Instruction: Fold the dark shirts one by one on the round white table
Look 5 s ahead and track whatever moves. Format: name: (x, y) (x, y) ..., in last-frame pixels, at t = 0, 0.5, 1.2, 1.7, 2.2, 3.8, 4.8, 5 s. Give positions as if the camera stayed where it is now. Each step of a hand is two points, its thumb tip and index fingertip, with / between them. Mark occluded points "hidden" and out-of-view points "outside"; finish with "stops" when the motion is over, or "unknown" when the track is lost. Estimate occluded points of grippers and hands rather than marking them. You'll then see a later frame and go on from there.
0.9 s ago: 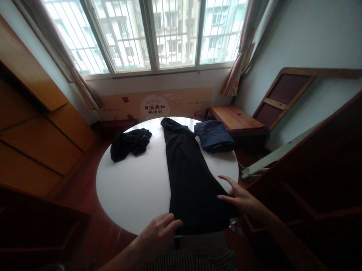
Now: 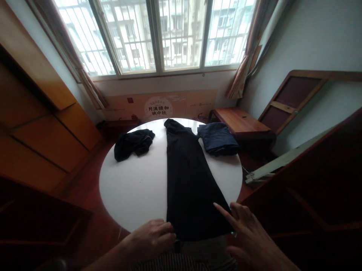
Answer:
black trousers-like garment: (188, 172) (188, 171) (184, 164) (180, 163) stops
left hand: (174, 240)/(172, 244) (167, 157)/(165, 161) (166, 128)/(165, 127) (173, 143)/(173, 137) (171, 216)/(171, 217) (197, 203)/(189, 200) stops
right hand: (228, 237)/(216, 205) (190, 245)/(180, 215) (172, 234)/(161, 219) (183, 189)/(181, 179) (205, 182)/(208, 188) unknown

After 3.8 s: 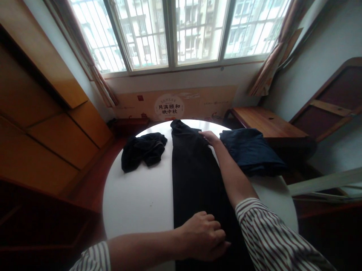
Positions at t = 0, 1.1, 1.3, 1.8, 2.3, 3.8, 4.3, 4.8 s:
left hand: (228, 249)/(214, 240) (228, 249)/(215, 240) (228, 249)/(215, 241) (229, 249)/(216, 240) (233, 250)/(219, 239) (230, 247)/(218, 239) (229, 247)/(217, 239) outside/(233, 252)

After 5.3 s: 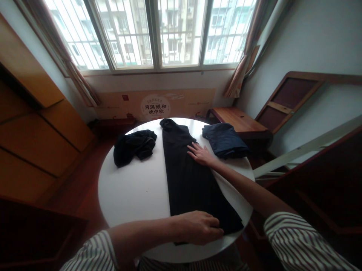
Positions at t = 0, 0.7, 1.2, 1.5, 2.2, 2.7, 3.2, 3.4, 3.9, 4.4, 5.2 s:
black trousers-like garment: (188, 172) (189, 172) (189, 175) (194, 197) (179, 153) (177, 156) (182, 154) (181, 155) (181, 154) (181, 154) (179, 151)
left hand: (218, 237)/(217, 235) (167, 216)/(184, 220) (177, 223)/(189, 226) outside/(190, 267) (164, 125)/(163, 131) (172, 137)/(173, 134) (184, 154)/(184, 154) (176, 161)/(177, 155) (174, 161)/(175, 155) (174, 161)/(176, 155) (165, 170)/(170, 169)
right hand: (187, 155)/(186, 147) (226, 248)/(210, 210) (236, 236)/(221, 221) outside (189, 121)/(187, 120) (180, 156)/(179, 146) (192, 155)/(197, 156) (195, 154)/(198, 158) (195, 155)/(204, 159) (199, 158)/(200, 152) (201, 172)/(194, 169)

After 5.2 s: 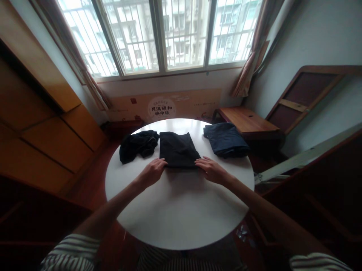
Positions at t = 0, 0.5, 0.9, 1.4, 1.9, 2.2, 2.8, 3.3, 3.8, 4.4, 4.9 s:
black trousers-like garment: (179, 150) (188, 185) (184, 180) (183, 177) (184, 175) (183, 176) (182, 178) (183, 178) (176, 135) (182, 185) (184, 189)
left hand: (164, 167)/(169, 166) (157, 114)/(157, 113) (173, 158)/(175, 153) (180, 221)/(184, 204) (163, 155)/(159, 152) (161, 156)/(162, 151) (178, 161)/(174, 151) (167, 152)/(163, 147) (159, 117)/(156, 114) (168, 229)/(173, 223) (182, 151)/(183, 150)
right hand: (199, 170)/(193, 167) (211, 111)/(209, 110) (189, 151)/(187, 144) (185, 166)/(182, 157) (167, 228)/(162, 200) (177, 201)/(177, 198) (196, 169)/(203, 174) (182, 149)/(187, 145) (195, 115)/(199, 110) (214, 211)/(209, 205) (190, 166)/(194, 165)

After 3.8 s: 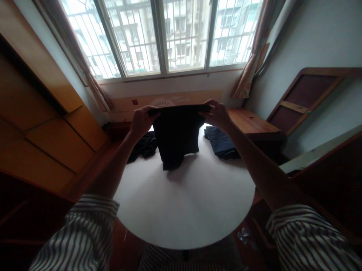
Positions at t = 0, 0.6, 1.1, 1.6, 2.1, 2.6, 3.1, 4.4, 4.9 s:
black trousers-like garment: (178, 135) (183, 185) (186, 189) (186, 188) stops
left hand: (161, 117)/(159, 115) (170, 228)/(175, 222) (183, 151)/(184, 150) (181, 147)/(182, 149) (186, 150)/(185, 143) (184, 146)/(182, 143) (183, 147)/(181, 142) (161, 154)/(157, 154) (161, 152)/(156, 154)
right hand: (196, 116)/(200, 111) (216, 210)/(210, 205) (191, 166)/(195, 166) (198, 161)/(201, 165) (193, 151)/(191, 149) (186, 148)/(191, 146) (192, 166)/(195, 162) (189, 149)/(189, 150) (189, 145)/(190, 148)

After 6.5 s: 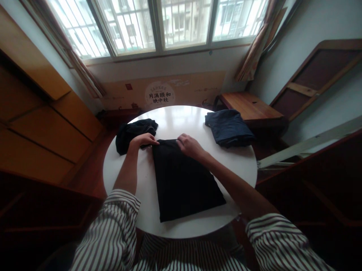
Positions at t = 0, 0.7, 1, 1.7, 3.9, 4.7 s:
black trousers-like garment: (183, 178) (184, 177) (183, 176) (183, 174) (189, 167) (185, 164)
left hand: (159, 146)/(154, 145) (174, 137)/(174, 137) (190, 149)/(191, 143) (182, 216)/(187, 197) (132, 84)/(137, 103) (177, 150)/(180, 145)
right hand: (177, 142)/(177, 142) (187, 156)/(187, 146) (177, 192)/(177, 169) (224, 203)/(206, 186) (243, 110)/(227, 106) (186, 137)/(185, 131)

